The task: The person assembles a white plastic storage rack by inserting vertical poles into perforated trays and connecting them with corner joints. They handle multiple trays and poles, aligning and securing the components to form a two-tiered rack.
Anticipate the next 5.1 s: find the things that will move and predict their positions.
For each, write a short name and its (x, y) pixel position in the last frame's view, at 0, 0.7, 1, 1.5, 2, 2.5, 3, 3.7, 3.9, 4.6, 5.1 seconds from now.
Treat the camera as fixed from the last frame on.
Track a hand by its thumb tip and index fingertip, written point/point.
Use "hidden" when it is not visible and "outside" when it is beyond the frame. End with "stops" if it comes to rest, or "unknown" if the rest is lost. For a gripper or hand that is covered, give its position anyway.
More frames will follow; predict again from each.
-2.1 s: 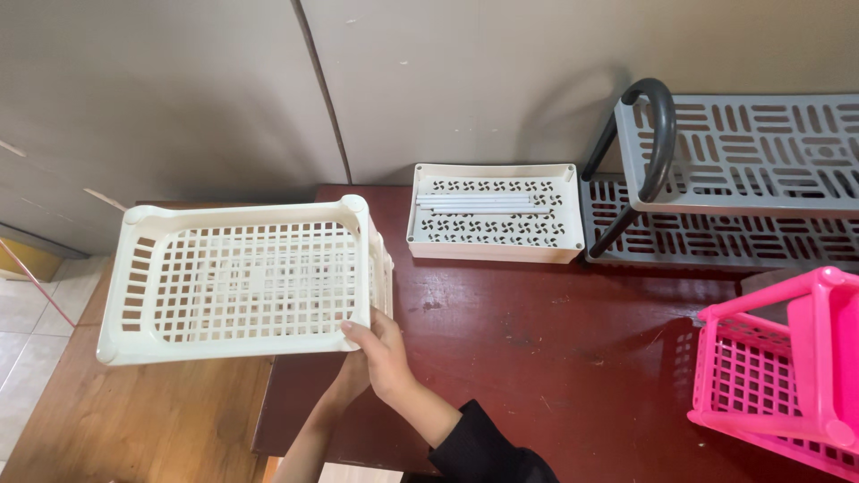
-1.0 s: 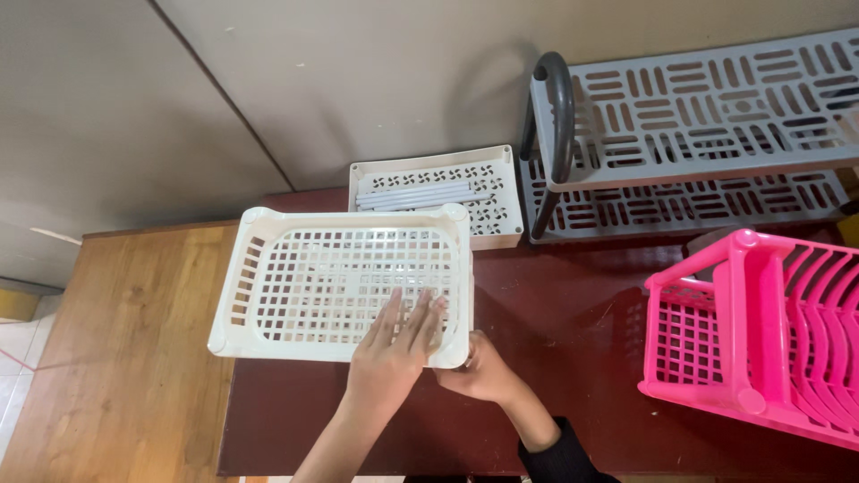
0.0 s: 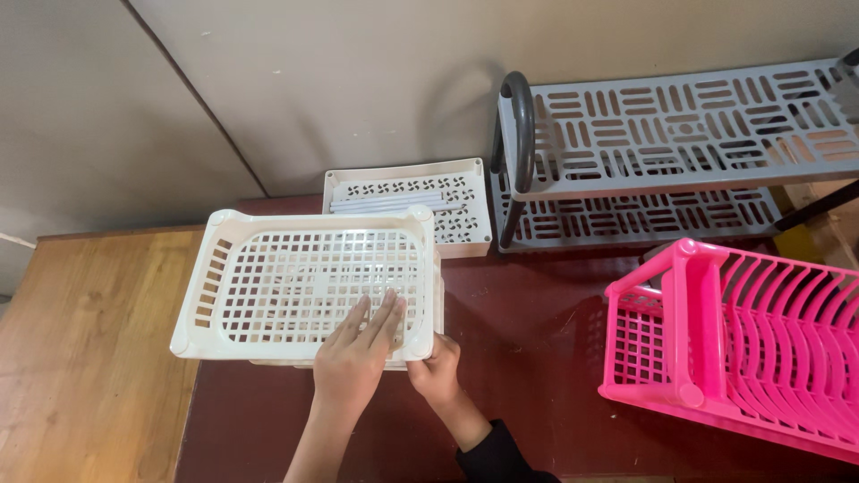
white three-tier plastic rack: (314, 288) (327, 288) (334, 283) (382, 297) (405, 302) (408, 300) (405, 296) (409, 297) (417, 297) (414, 293) (407, 293)
short white plastic leg tube: hidden hidden hidden (449, 420) (478, 426) (498, 403) (488, 414) (489, 413) (495, 407) (485, 410) (477, 411)
short white plastic leg tube: hidden hidden hidden hidden hidden (320, 410) (316, 404) (318, 400) (324, 395) (319, 390) (313, 388)
left hand: (394, 333)/(397, 298) (369, 364)/(370, 343) (299, 361)/(255, 359) (295, 364)/(305, 363) (314, 377)/(313, 373) (421, 416)/(396, 388) (423, 409)/(392, 390) (427, 406)/(411, 371) (431, 402)/(413, 368) (426, 399)/(405, 378) (421, 397)/(399, 373)
right hand: (406, 343)/(401, 336) (408, 368)/(442, 323) (417, 357)/(418, 346) (435, 316)/(445, 327) (494, 327)/(508, 327) (486, 410)/(491, 407) (489, 415)/(482, 410) (495, 410)/(478, 406) (489, 412)/(487, 406) (476, 419)/(481, 412) (468, 418)/(482, 413)

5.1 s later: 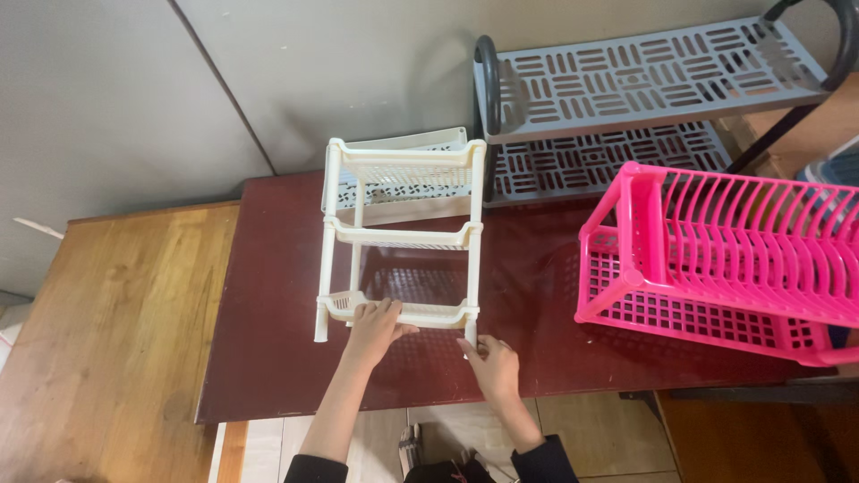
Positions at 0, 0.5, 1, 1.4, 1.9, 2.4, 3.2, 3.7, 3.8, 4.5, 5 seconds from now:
short white plastic leg tube: (470, 339) (489, 360) (493, 343) (519, 336) (521, 329) stops
short white plastic leg tube: (321, 323) (325, 324) (324, 325) (328, 321) (329, 320) (330, 337) (323, 323) (328, 319) (329, 318) (324, 364) (263, 275)
left hand: (418, 329)/(398, 311) (417, 327)/(396, 312) (418, 327)/(396, 314) (424, 329)/(405, 316) (423, 329)/(404, 316) (375, 323)/(370, 293) (341, 331)/(336, 335) (335, 321)/(328, 320) (339, 322)/(339, 322) (320, 374)/(311, 366) (278, 279)/(273, 274)
right hand: (461, 343)/(475, 343) (485, 367)/(495, 359) (489, 346)/(494, 331) (516, 336)/(524, 327) (520, 323)/(527, 303) (469, 287)/(477, 288) (469, 293)/(478, 290) (473, 288)/(485, 280) stops

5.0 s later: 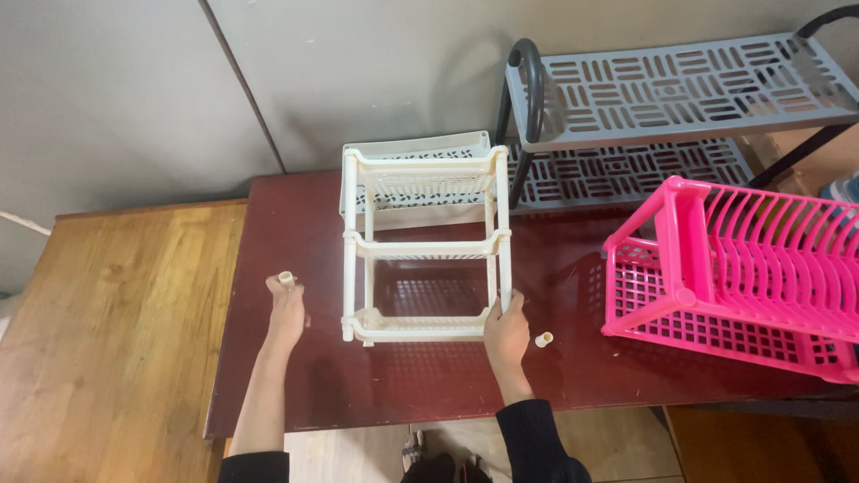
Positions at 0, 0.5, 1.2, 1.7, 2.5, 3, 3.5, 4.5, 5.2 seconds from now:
white three-tier plastic rack: (427, 248) (418, 245) (427, 247) (430, 246) (431, 248) (403, 242) (368, 236) (348, 245) (341, 245)
short white plastic leg tube: (286, 279) (409, 291) (554, 307) (554, 349) (548, 332) stops
left hand: (298, 283)/(291, 276) (418, 305)/(415, 281) (435, 346)/(421, 305) (439, 341)/(412, 321) (436, 354)/(412, 332) (398, 349)/(369, 337) (339, 344)/(327, 324) (392, 336)/(368, 335) (389, 339)/(364, 342)
right hand: (498, 300)/(510, 292) (468, 295)/(488, 274) (583, 316)/(597, 311) (569, 351)/(579, 338) (583, 347)/(611, 342) (514, 330)/(511, 334) (452, 313)/(437, 320) (442, 335)/(434, 367) (440, 346)/(433, 372)

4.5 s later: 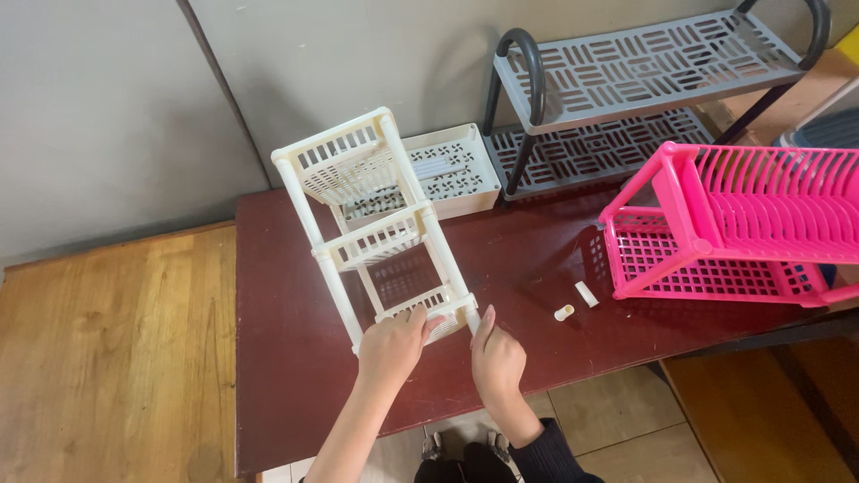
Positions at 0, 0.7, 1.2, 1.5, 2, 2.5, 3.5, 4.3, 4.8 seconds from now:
white three-tier plastic rack: (378, 239) (373, 240) (362, 236) (322, 234) (339, 232) (372, 233) (343, 230) (300, 266) (288, 275)
short white plastic leg tube: (475, 325) (474, 330) (472, 344) (497, 342) (526, 322) (537, 308) (531, 298) stops
short white plastic leg tube: hidden hidden hidden (439, 288) hidden hidden (448, 294) (413, 286) (395, 291)
left hand: (441, 318)/(416, 323) (439, 321)/(413, 331) (431, 313)/(405, 323) (388, 299)/(368, 316) (412, 304)/(388, 317) (442, 313)/(415, 324) (394, 314)/(369, 325) (225, 358)/(204, 341) (345, 308)/(337, 310)
right hand: (486, 311)/(478, 346) (488, 321)/(479, 350) (489, 336)/(492, 355) (495, 339)/(489, 353) (518, 319)/(530, 315) (537, 314)/(545, 299) (480, 301)/(489, 284) (412, 294)/(415, 293) (396, 290)/(394, 306)

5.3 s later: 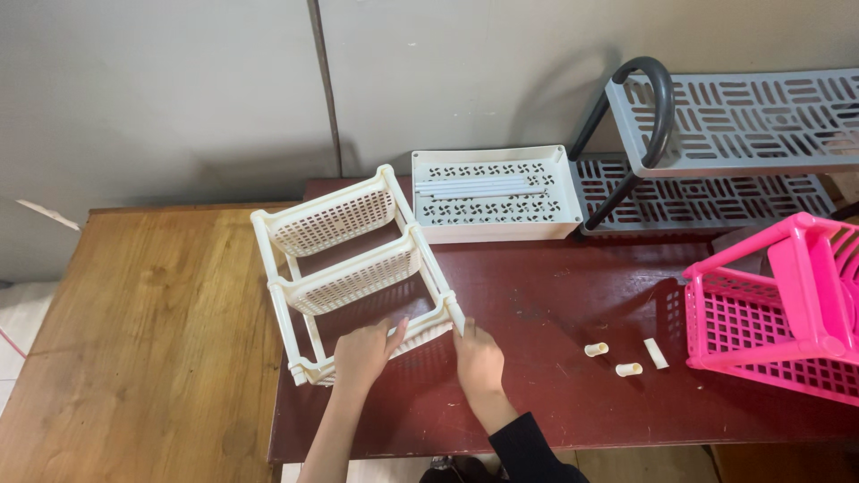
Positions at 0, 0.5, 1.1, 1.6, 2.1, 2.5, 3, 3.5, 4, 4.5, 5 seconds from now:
white three-tier plastic rack: (354, 276) (354, 275) (355, 274) (356, 273) (356, 278) (356, 279) (362, 286) (369, 295) stops
short white plastic leg tube: (458, 319) (461, 322) (475, 369) (533, 350) (560, 326) (560, 327) (570, 327) stops
left hand: (405, 324)/(384, 338) (404, 324)/(381, 339) (405, 322)/(382, 340) (402, 323)/(382, 331) (395, 326)/(374, 313) (392, 332)/(379, 322) (424, 338)/(397, 340) (437, 341)/(419, 356) (438, 340)/(414, 354) (445, 341)/(418, 360) (446, 311)/(403, 339)
right hand: (455, 327)/(467, 323) (456, 330)/(456, 332) (469, 374)/(473, 378) (522, 355)/(528, 345) (547, 331)/(560, 321) (547, 332)/(566, 318) (559, 342)/(573, 284) (480, 303)/(473, 287) (467, 295)/(462, 307) (458, 302)/(455, 314) (463, 307)/(453, 307)

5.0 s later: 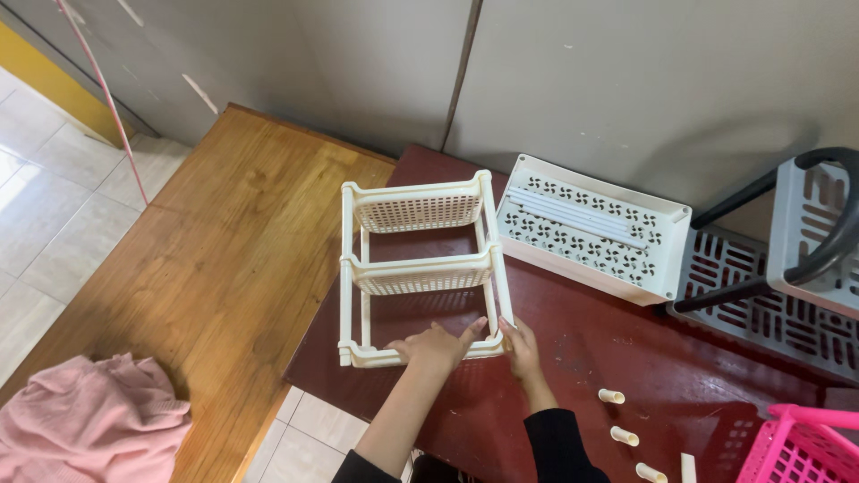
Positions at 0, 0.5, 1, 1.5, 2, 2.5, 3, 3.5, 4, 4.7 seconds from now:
left hand: (485, 322)/(433, 326) (490, 292)/(492, 293) (509, 276)/(504, 282) (502, 274)/(499, 280) (501, 272)/(497, 279) (503, 278)/(503, 284) (505, 324)/(498, 311) (368, 311)/(337, 284) (363, 305)/(337, 290) (376, 290)/(379, 298)
right hand: (504, 323)/(494, 317) (502, 325)/(491, 322) (493, 340)/(484, 342) (489, 336)/(480, 338) (493, 348)/(486, 357) (495, 339)/(487, 346) (501, 340)/(489, 336) (506, 338)/(491, 337) (510, 334)/(494, 335) (539, 310)/(540, 306)

